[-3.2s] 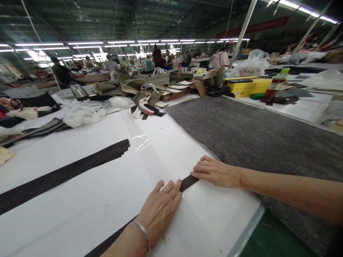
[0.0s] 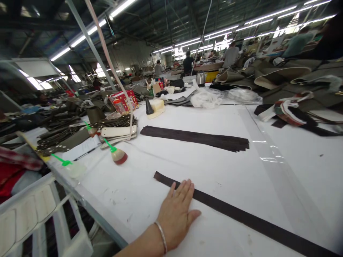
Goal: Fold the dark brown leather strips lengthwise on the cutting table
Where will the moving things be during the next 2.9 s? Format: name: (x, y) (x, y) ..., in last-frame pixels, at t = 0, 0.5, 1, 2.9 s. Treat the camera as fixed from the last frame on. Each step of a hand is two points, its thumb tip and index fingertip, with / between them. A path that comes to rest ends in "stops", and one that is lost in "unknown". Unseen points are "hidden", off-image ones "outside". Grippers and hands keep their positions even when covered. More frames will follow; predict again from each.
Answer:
dark brown leather strip: (241, 216) (220, 213) (215, 167) hidden
left hand: (197, 211)/(196, 186) (159, 184)/(159, 178) (158, 146)/(155, 148) unknown

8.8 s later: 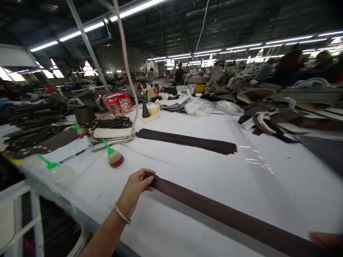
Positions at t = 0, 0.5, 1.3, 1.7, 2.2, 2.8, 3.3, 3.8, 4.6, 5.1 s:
dark brown leather strip: (230, 216) (217, 224) (172, 200) (207, 227) (202, 231) (157, 200) (198, 215) (192, 212) stops
left hand: (158, 177)/(156, 174) (161, 186)/(163, 181) (166, 195)/(163, 180) (163, 203)/(163, 190) (163, 205)/(164, 194) (147, 196)/(145, 185) (141, 206)/(150, 197) (141, 206)/(147, 197) (140, 208)/(147, 197) (139, 205)/(145, 196)

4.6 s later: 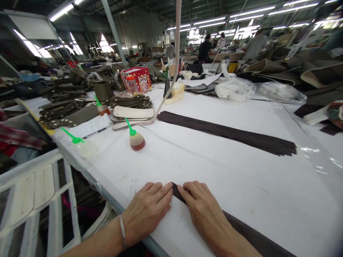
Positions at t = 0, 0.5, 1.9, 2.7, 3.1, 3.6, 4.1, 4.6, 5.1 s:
dark brown leather strip: (244, 230) (244, 228) (255, 234) (190, 200) (286, 247) outside outside outside outside
left hand: (168, 204)/(174, 192) (167, 201)/(173, 192) (173, 194)/(182, 195) (170, 196)/(185, 190) (169, 196)/(189, 192) (169, 198)/(198, 197) (196, 205)/(215, 203) (219, 229)/(238, 224) (219, 232)/(251, 229)
right hand: (186, 197)/(177, 189) (188, 201)/(175, 188) (194, 197)/(182, 191) (199, 202)/(197, 206) (207, 209)/(200, 207) (229, 222)/(225, 226) (244, 232)/(237, 233) (267, 246)/(259, 246) outside

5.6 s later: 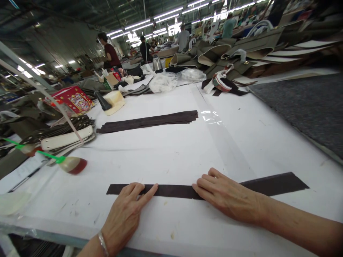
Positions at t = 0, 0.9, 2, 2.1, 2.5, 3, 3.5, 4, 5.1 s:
dark brown leather strip: (196, 192) (211, 203) (203, 209) (202, 209) (199, 208) (186, 212) (179, 202) (183, 208) (213, 197)
left hand: (136, 200)/(157, 184) (190, 215)/(200, 199) (193, 234)/(201, 214) (192, 234)/(201, 214) (189, 230)/(198, 213) (176, 229)/(181, 214) (175, 229)/(180, 211) (176, 229)/(180, 213) (127, 196)/(125, 196)
right hand: (204, 190)/(196, 192) (225, 202)/(216, 192) (204, 197)/(203, 202) (200, 203)/(197, 200) (193, 189)/(195, 197) (185, 196)/(185, 206) (178, 199)/(172, 196) (173, 190)/(176, 197) (172, 191)/(174, 195)

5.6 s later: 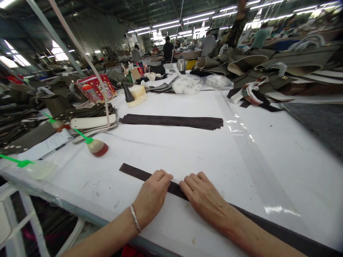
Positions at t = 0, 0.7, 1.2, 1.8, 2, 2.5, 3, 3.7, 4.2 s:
dark brown leather strip: (232, 209) (239, 208) (218, 204) (210, 203) (214, 205) (217, 205) (222, 207) (232, 212) (229, 211)
left hand: (166, 181)/(176, 181) (167, 189)/(176, 182) (166, 194)/(185, 185) (167, 191)/(190, 189) (175, 195)/(191, 193) (179, 198)/(197, 194) (186, 200)/(211, 198) (213, 205)/(231, 204) (224, 222)/(247, 221)
right hand: (188, 185)/(185, 191) (198, 197)/(192, 195) (206, 200)/(202, 202) (225, 206)/(220, 212) (231, 206)/(226, 213) (237, 210)/(226, 207) (247, 216)/(236, 214) (269, 224)/(258, 222) (266, 224)/(264, 222)

